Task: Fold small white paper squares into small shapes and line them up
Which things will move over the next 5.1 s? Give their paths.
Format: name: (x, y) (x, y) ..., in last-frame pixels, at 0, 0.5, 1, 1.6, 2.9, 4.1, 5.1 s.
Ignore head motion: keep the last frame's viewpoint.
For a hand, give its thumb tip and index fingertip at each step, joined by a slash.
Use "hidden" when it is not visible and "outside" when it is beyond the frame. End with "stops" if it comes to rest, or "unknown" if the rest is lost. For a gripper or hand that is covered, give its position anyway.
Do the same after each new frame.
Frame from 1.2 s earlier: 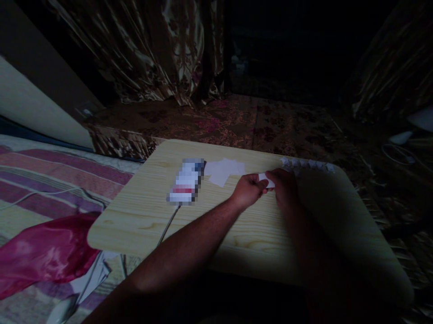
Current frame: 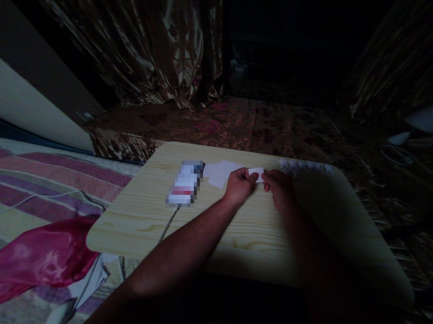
small folded white paper: (256, 175) (255, 175) (257, 176) (260, 175) (253, 181) (254, 182) (257, 184)
right hand: (263, 173)/(265, 182) (261, 176)/(262, 183) (263, 175)/(264, 182) (265, 174)/(266, 180) (259, 180)/(257, 176) (260, 176)/(261, 178) (261, 176)/(261, 178)

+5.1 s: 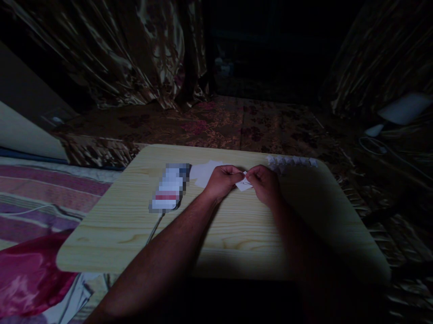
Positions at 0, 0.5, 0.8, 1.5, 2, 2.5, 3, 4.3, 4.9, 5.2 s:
small folded white paper: (244, 183) (245, 182) (245, 182) (246, 181) (245, 178) (244, 180) (248, 174) (251, 176) stops
right hand: (247, 174)/(247, 177) (248, 174)/(249, 175) (248, 174)/(249, 175) (248, 173)/(250, 173) (248, 173)/(249, 173) (246, 175)/(246, 176) (245, 175)/(249, 167) (250, 173)/(250, 169) stops

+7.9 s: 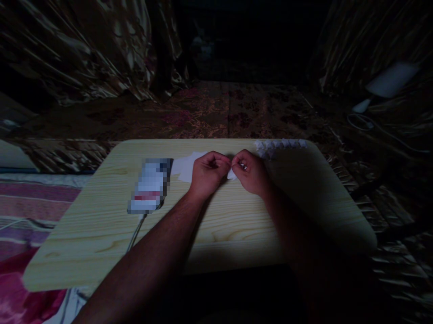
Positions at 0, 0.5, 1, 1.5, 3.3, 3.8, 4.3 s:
left hand: (231, 165)/(230, 163) (229, 161)/(224, 157) (228, 160)/(222, 157) (229, 161)/(223, 158) (223, 161)/(221, 161) (223, 162)/(220, 161) (222, 160)/(218, 159)

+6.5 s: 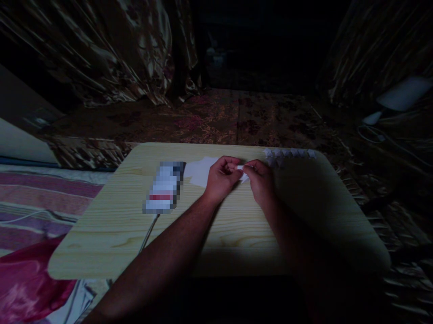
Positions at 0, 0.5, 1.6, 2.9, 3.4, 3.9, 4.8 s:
small folded white paper: (243, 172) (242, 170) (242, 170) (238, 161) (236, 166) stops
left hand: (244, 172)/(239, 163) (241, 170)/(236, 164) (242, 169)/(238, 168) (240, 166)/(234, 171) (241, 167)/(239, 171) (241, 167)/(240, 170) (238, 165)/(237, 169)

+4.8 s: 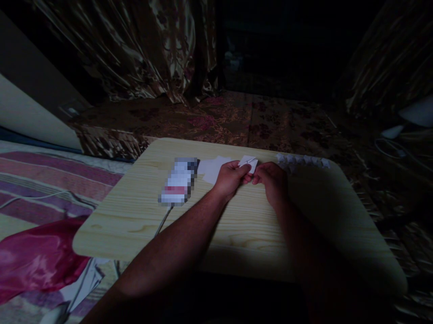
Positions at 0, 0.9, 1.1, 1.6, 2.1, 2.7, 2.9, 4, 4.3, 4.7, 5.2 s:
left hand: (252, 166)/(250, 170) (254, 168)/(250, 174) (256, 169)/(251, 175) (256, 169)/(252, 175) (255, 169)/(250, 177) (256, 169)/(250, 177) (256, 169)/(251, 176) (256, 177)/(249, 180) (257, 178)/(251, 180) stops

